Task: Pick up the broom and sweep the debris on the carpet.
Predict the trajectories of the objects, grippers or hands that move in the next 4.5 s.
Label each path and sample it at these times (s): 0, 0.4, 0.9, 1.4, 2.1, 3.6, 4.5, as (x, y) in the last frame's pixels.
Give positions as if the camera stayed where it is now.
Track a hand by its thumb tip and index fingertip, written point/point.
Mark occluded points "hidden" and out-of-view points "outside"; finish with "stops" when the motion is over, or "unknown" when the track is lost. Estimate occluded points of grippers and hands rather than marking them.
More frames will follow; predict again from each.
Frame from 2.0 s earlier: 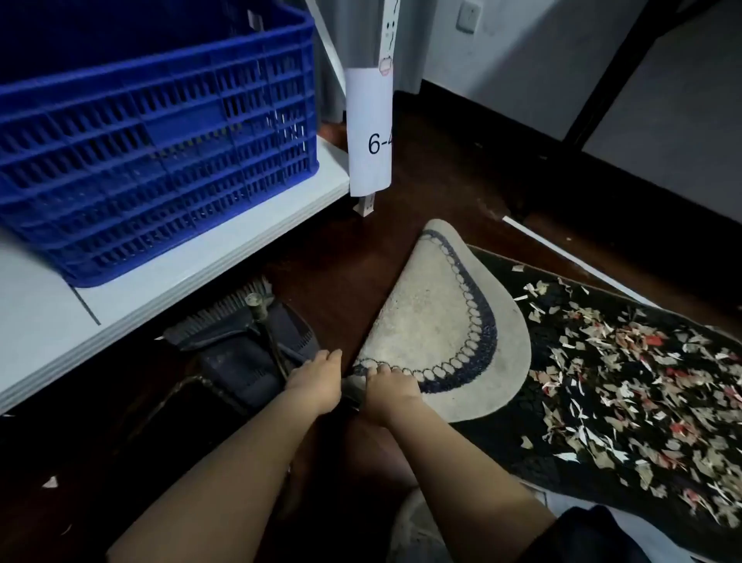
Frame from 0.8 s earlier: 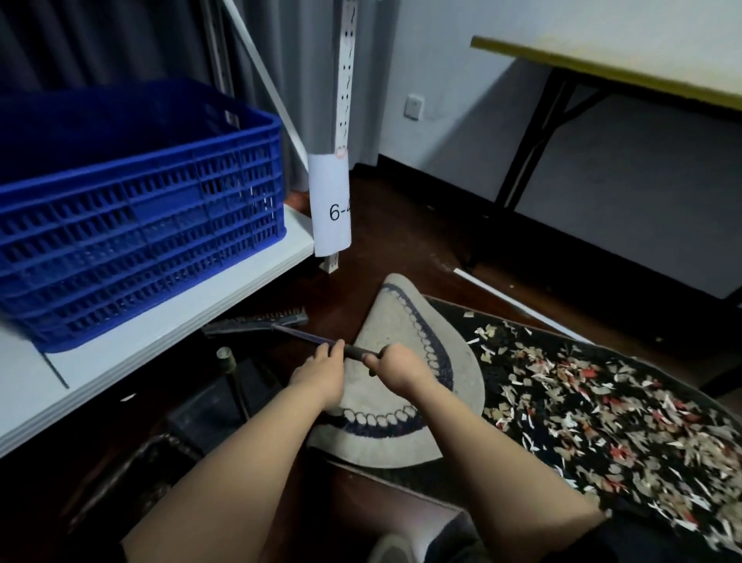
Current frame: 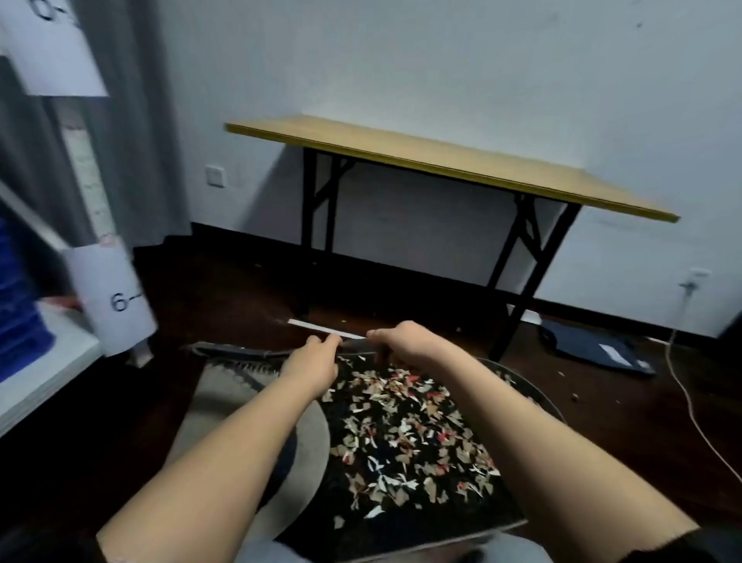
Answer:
short dark broom: (278, 355) (434, 326) (491, 334) (508, 335) (525, 348) (504, 349) (509, 354)
pile of paper scraps: (400, 435) (400, 435) (400, 435) (400, 435) (400, 435) (436, 401) (437, 403)
left hand: (335, 361)/(338, 341) (431, 330)/(431, 324) (497, 337)/(494, 336) (495, 339)/(514, 322) (424, 383)/(425, 363) (411, 427)/(408, 408) (409, 427)/(408, 409)
right hand: (367, 331)/(378, 361) (453, 349)/(459, 339) (469, 353)/(468, 348) (494, 342)/(493, 344) (505, 348)/(502, 358) (481, 352)/(482, 362) (482, 357)/(481, 364)

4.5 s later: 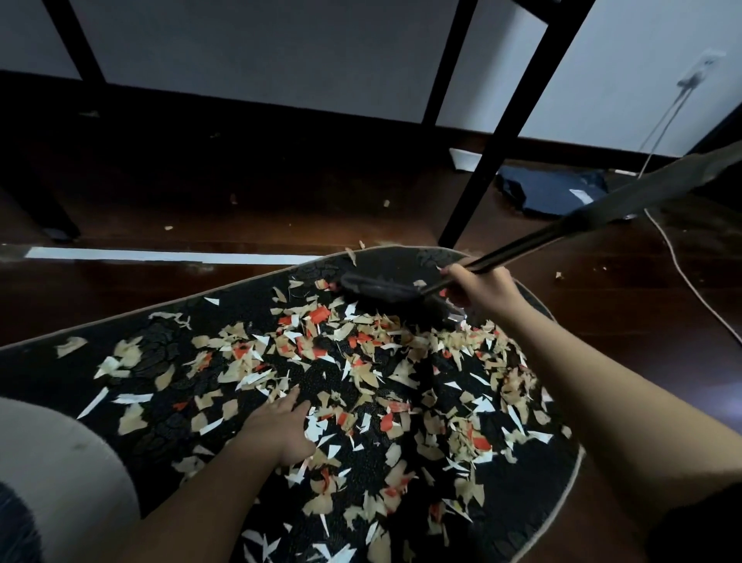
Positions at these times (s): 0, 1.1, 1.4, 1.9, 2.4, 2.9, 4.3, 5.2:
short dark broom: (504, 254) (502, 242) (460, 243) (491, 243) (529, 268) (574, 270) (612, 287) (617, 304)
left hand: (317, 439)/(311, 389) (321, 436)/(313, 390) (321, 438)/(313, 390) (321, 437)/(313, 389) (320, 437)/(309, 392) (371, 436)/(355, 399) stops
right hand: (445, 268)/(444, 285) (453, 250)/(450, 268) (418, 263)/(421, 279) (438, 257)/(437, 269) (481, 267)/(466, 274) (546, 269)/(537, 283) (585, 283)/(576, 298) (581, 305)/(570, 323)

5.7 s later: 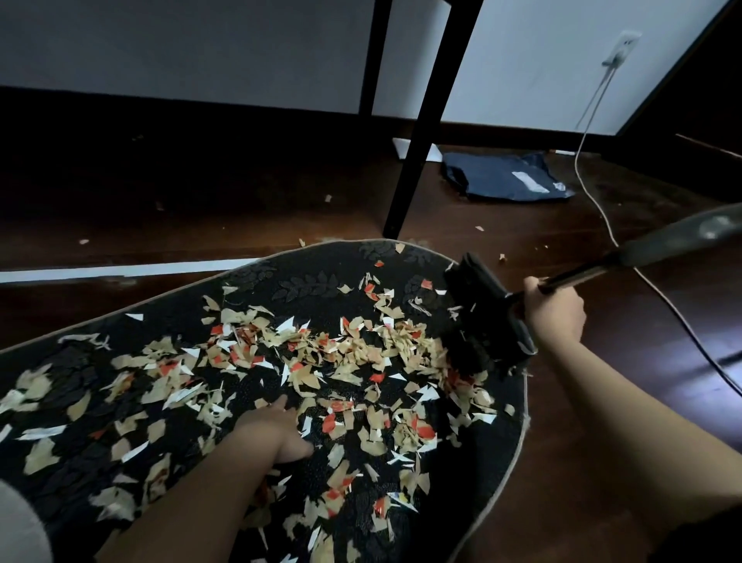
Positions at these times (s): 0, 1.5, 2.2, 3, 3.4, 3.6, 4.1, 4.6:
short dark broom: (561, 281) (540, 293) (532, 287) (544, 284) (508, 268) (509, 287) (503, 263) (509, 239)
right hand: (534, 282)/(529, 299) (504, 300)/(499, 316) (488, 293)/(479, 307) (506, 285)/(499, 295) (484, 273)/(480, 286) (464, 289)/(451, 296) (470, 271)/(466, 285) (476, 238)/(467, 252)

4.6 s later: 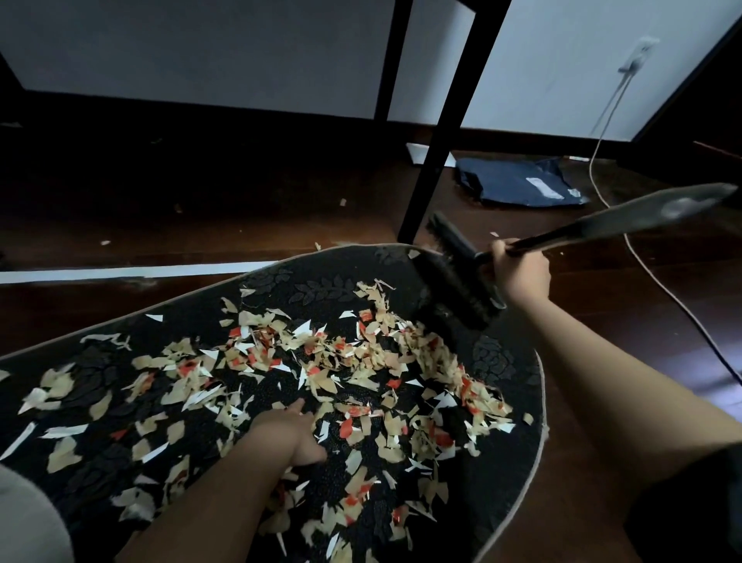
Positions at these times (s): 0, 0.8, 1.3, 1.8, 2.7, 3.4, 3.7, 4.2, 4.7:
short dark broom: (531, 245) (526, 245) (503, 263) (500, 243) (492, 254) (491, 246) (475, 260) (489, 256) (473, 267)
left hand: (323, 448)/(314, 405) (322, 447)/(314, 404) (320, 444)/(310, 407) (306, 431)/(288, 387) (294, 418)/(264, 404) (293, 414)/(268, 405) (292, 415)/(265, 409) (295, 420)/(273, 401) (292, 426)/(274, 395)
right hand: (497, 244)/(487, 258) (490, 244)/(481, 254) (454, 274)/(440, 281) (467, 248)/(455, 258) (457, 258)/(444, 265) (458, 246)/(446, 251) (427, 267)/(415, 269) (453, 255)/(438, 257) (418, 281)/(402, 287)

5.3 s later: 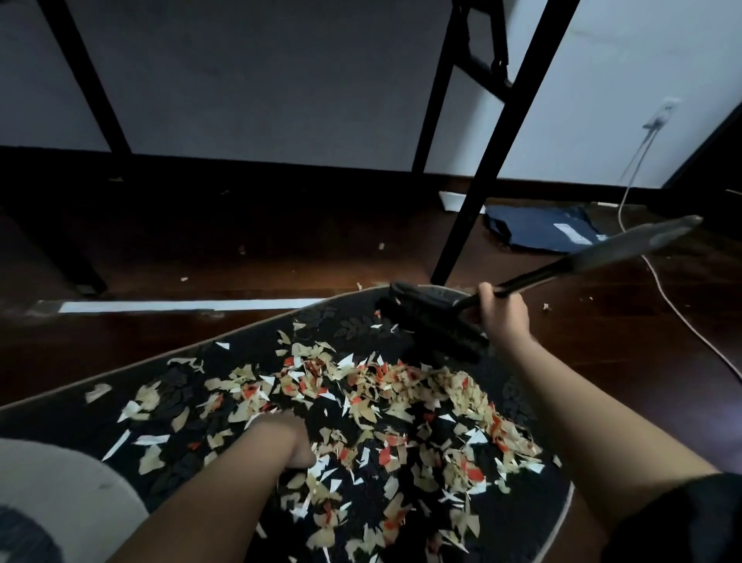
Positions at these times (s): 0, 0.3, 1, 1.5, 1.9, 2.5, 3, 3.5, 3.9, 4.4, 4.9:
short dark broom: (517, 283) (490, 293) (507, 296) (505, 311) (491, 306) (499, 313) (504, 321) (512, 331) (491, 340) (493, 312) (495, 326)
pile of paper scraps: (377, 424) (374, 427) (370, 429) (369, 431) stops
left hand: (311, 452)/(296, 418) (305, 461)/(294, 422) (305, 465)/(294, 430) (304, 468)/(293, 431) (304, 469)/(293, 432) (310, 471)/(294, 438) (309, 478)/(308, 422) (309, 486)/(303, 428) (310, 482)/(303, 424) (301, 494)/(293, 446) (300, 492)/(293, 445)
right hand: (480, 290)/(474, 311) (463, 292)/(451, 307) (479, 293)/(464, 299) (479, 314)/(459, 324) (457, 311)/(447, 318) (462, 313)/(450, 319) (468, 319)/(454, 321) (477, 332)/(459, 336) (446, 342)/(436, 346) (454, 310)/(438, 318) (454, 332)/(437, 339)

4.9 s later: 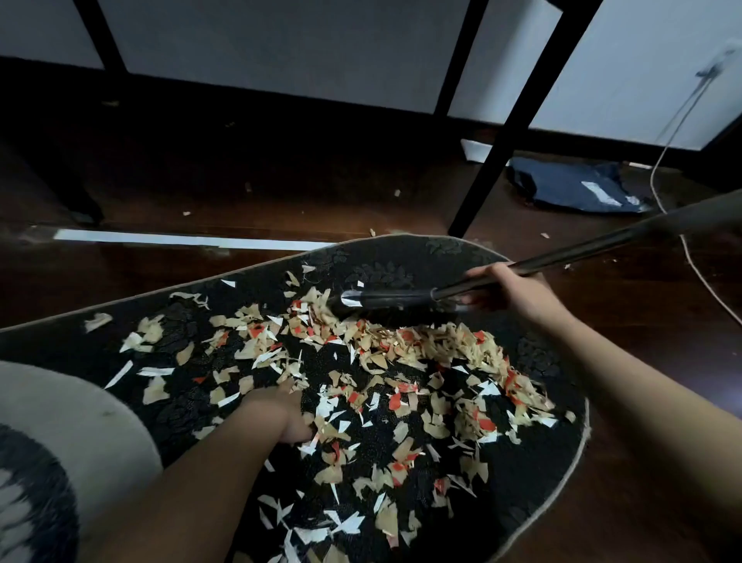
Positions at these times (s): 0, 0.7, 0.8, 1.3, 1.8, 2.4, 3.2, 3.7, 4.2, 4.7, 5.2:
short dark broom: (533, 266) (527, 265) (544, 258) (516, 280) (528, 270) (521, 258) (532, 290) (535, 278) (548, 278) (561, 286) (562, 284)
right hand: (485, 271)/(465, 279) (484, 272)/(465, 280) (500, 259)/(479, 266) (465, 285)/(448, 291) (484, 270)/(470, 274) (472, 259)/(459, 267) (487, 287)/(468, 292) (492, 279)/(475, 286) (507, 277)/(488, 282) (522, 282)/(502, 287) (517, 281)/(497, 287)

